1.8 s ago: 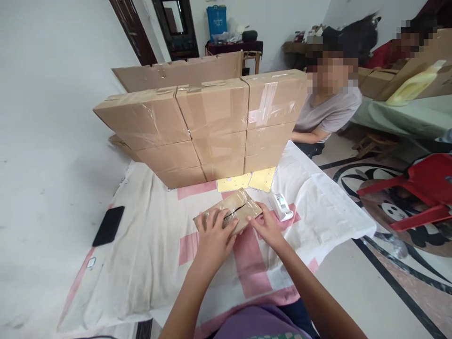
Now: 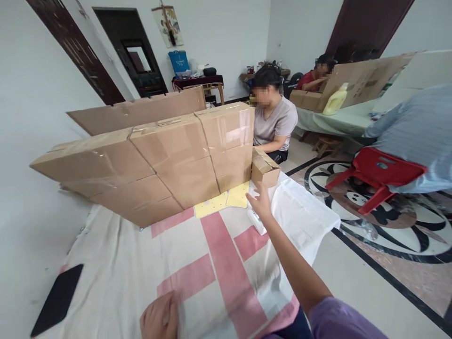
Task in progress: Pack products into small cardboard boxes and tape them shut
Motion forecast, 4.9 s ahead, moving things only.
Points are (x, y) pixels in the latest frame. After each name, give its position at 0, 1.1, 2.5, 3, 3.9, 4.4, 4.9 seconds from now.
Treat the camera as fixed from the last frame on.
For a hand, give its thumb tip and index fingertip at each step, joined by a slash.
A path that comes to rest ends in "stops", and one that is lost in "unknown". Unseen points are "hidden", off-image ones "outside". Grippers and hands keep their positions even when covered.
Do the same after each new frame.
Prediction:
oblong cardboard box with torn flaps: hidden (85, 183) (90, 187) (68, 202) (37, 198) outside (155, 244)
yellow snack box: hidden (103, 191) (106, 190) (94, 193) (78, 190) outside (173, 265)
left hand: (171, 301)/(174, 293) (109, 248)/(117, 246) (88, 196)/(88, 195) (73, 220)/(79, 216) (37, 223)/(49, 218) unknown
right hand: (247, 194)/(255, 182) (99, 207)/(106, 193) (104, 202)/(116, 192) (97, 205)/(105, 193) (78, 204)/(87, 193) (26, 323)/(24, 284) (170, 302)/(164, 308)

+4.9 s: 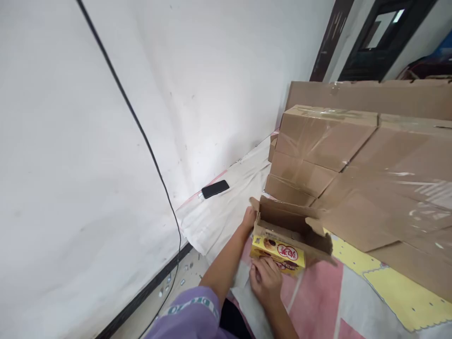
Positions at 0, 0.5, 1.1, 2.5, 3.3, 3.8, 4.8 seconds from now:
oblong cardboard box with torn flaps: (291, 229) (289, 234) (289, 234) (289, 234) (289, 234) (288, 250) (285, 288)
yellow snack box: (278, 253) (277, 257) (273, 255) (273, 255) (273, 255) (264, 252) (292, 261)
black smartphone: (215, 189) (216, 188) (221, 179) (219, 182) stops
right hand: (255, 268)/(250, 264) (253, 260)/(249, 262) (252, 258)/(248, 262) (254, 321)/(250, 310) (256, 321)/(254, 305) (276, 280)/(285, 264) (308, 313)/(314, 305)

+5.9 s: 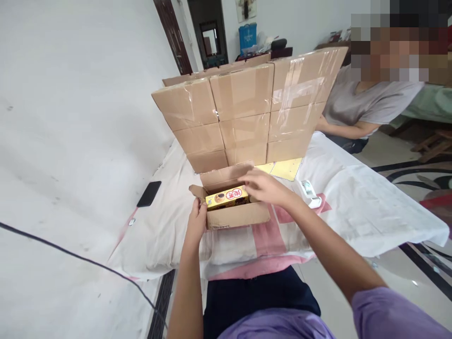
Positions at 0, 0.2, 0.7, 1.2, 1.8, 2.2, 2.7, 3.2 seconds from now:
left hand: (204, 202)/(206, 195) (203, 202)/(210, 194) (204, 214)/(203, 199) (202, 216)/(204, 201) (209, 210)/(203, 200) stops
right hand: (246, 188)/(241, 186) (266, 183)/(257, 181) (267, 189)/(257, 188) (267, 189)/(256, 186) (265, 191)/(266, 173) (266, 191)/(261, 175) (272, 188)/(261, 175) (265, 190)/(258, 188)

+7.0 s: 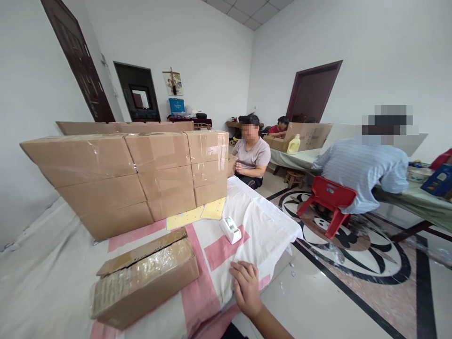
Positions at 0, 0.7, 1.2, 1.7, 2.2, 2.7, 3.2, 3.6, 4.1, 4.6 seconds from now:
right hand: (237, 281)/(227, 269) (235, 281)/(228, 273) (241, 220)/(237, 222) (236, 221)/(233, 223) (236, 220)/(230, 219) (235, 225)/(230, 219) (236, 226)/(231, 218) (235, 226)/(231, 218) (232, 223)/(230, 217) (225, 209)/(222, 214)

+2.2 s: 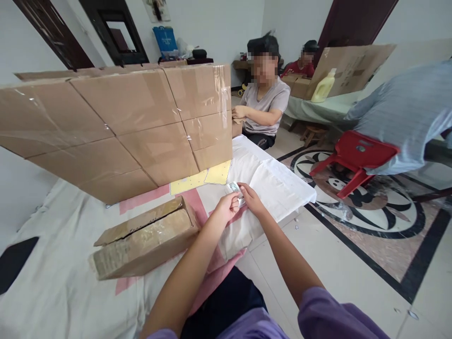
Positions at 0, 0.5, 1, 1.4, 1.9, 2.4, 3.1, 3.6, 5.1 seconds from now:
left hand: (242, 191)/(235, 194) (241, 190)/(233, 195) (242, 192)/(236, 196) (245, 195)/(235, 201) (245, 200)/(236, 205) (243, 199)/(243, 206) (246, 203)/(247, 211) stops
right hand: (241, 186)/(236, 184) (240, 190)/(235, 184) (241, 192)/(236, 183) (241, 192)/(237, 183) (237, 188)/(235, 182) (230, 174)/(226, 179) (231, 173)/(227, 179) (231, 174)/(227, 179) (235, 168)/(227, 174)

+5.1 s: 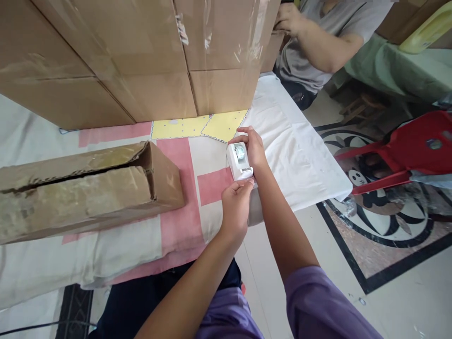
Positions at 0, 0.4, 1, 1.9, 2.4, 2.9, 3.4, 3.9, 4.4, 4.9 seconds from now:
strip of clear tape: hidden hidden hidden hidden hidden (241, 191) (161, 233) hidden hidden outside
left hand: (256, 179)/(253, 189) (257, 177)/(256, 187) (253, 185)/(252, 191) (249, 188)/(249, 190) unknown
right hand: (253, 122)/(237, 130) (252, 122)/(237, 130) (252, 120)/(237, 131) (248, 125)/(239, 133) (244, 127)/(241, 136) (235, 136)/(242, 139) (196, 195)/(202, 191) unknown

